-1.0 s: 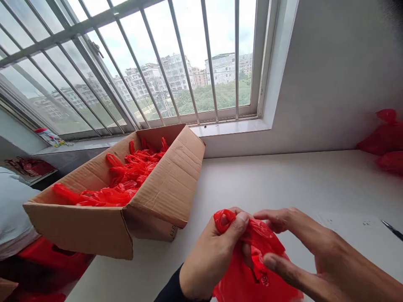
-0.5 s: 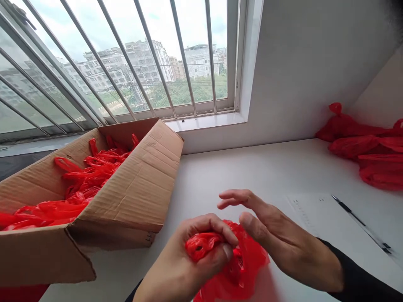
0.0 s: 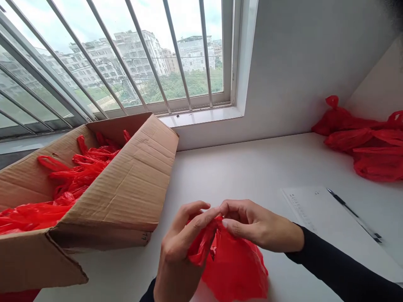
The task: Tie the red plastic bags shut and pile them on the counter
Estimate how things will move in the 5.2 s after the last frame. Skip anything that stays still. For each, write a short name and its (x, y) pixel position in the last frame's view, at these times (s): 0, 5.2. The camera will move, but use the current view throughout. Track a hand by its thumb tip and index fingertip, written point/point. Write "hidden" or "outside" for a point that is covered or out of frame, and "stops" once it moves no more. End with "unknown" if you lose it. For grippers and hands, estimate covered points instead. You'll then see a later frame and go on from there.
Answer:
right hand: (221, 222)/(218, 230) (254, 215)/(246, 213)

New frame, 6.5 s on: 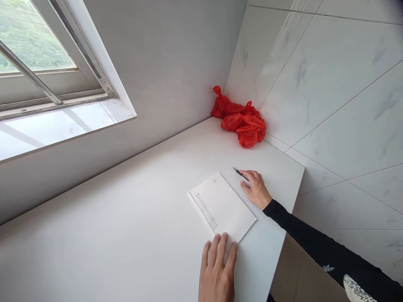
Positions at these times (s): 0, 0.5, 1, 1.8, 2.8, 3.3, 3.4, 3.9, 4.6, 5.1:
white notepad: (222, 208) (222, 208) (220, 202) (195, 215) (191, 208) stops
black and clear pen: (242, 175) (233, 184) (231, 196) (232, 205) (188, 228) (188, 229) (187, 230) (190, 228) stops
left hand: (225, 258)/(237, 242) (199, 253)/(192, 228) (232, 250)/(234, 229) (197, 276)/(202, 250) (202, 274)/(204, 253) stops
right hand: (245, 180)/(241, 172) (237, 182)/(237, 173) (241, 174)/(235, 171) (240, 193)/(240, 190) (195, 236)/(190, 236) (196, 235)/(191, 237) (196, 235)/(191, 237) (196, 235)/(191, 238) (197, 233)/(193, 235) (197, 234)/(193, 235)

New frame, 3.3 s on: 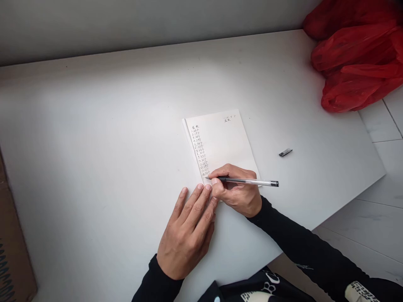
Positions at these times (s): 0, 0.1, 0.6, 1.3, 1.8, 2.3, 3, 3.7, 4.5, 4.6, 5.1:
black and clear pen: (244, 181) (242, 182) (243, 181) (247, 181) (246, 181) (245, 182) (248, 181) (250, 179) (267, 187) (272, 192) (300, 157)
left hand: (207, 216)/(220, 201) (207, 216)/(219, 201) (207, 215)/(220, 202) (206, 217)/(219, 201) (207, 215)/(220, 201) (207, 216)/(220, 201) (207, 215)/(220, 200) (207, 215)/(220, 200) (204, 215)/(220, 199) (203, 216)/(220, 201) (199, 220)/(217, 207)
right hand: (215, 181)/(209, 180) (215, 180)/(209, 180) (215, 180)/(210, 182) (217, 179)/(212, 179) (216, 180)/(212, 180) (217, 179)/(212, 180) (218, 179)/(214, 181) (221, 177)/(217, 179) (232, 172)/(230, 169) (239, 172)/(235, 168) (285, 149)/(294, 146)

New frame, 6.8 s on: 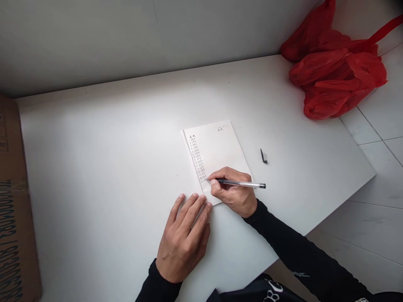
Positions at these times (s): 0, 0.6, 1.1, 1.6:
black and clear pen: (237, 183) (241, 182) (271, 160) (226, 240)
pen cap: (264, 157) (264, 157) (263, 150) (193, 223)
left hand: (201, 220)/(213, 206) (202, 220)/(213, 206) (195, 223)/(212, 211) (186, 227)/(190, 219)
right hand: (216, 183)/(209, 181) (218, 181)/(212, 182) (262, 152)/(266, 148) (194, 231)/(201, 220)

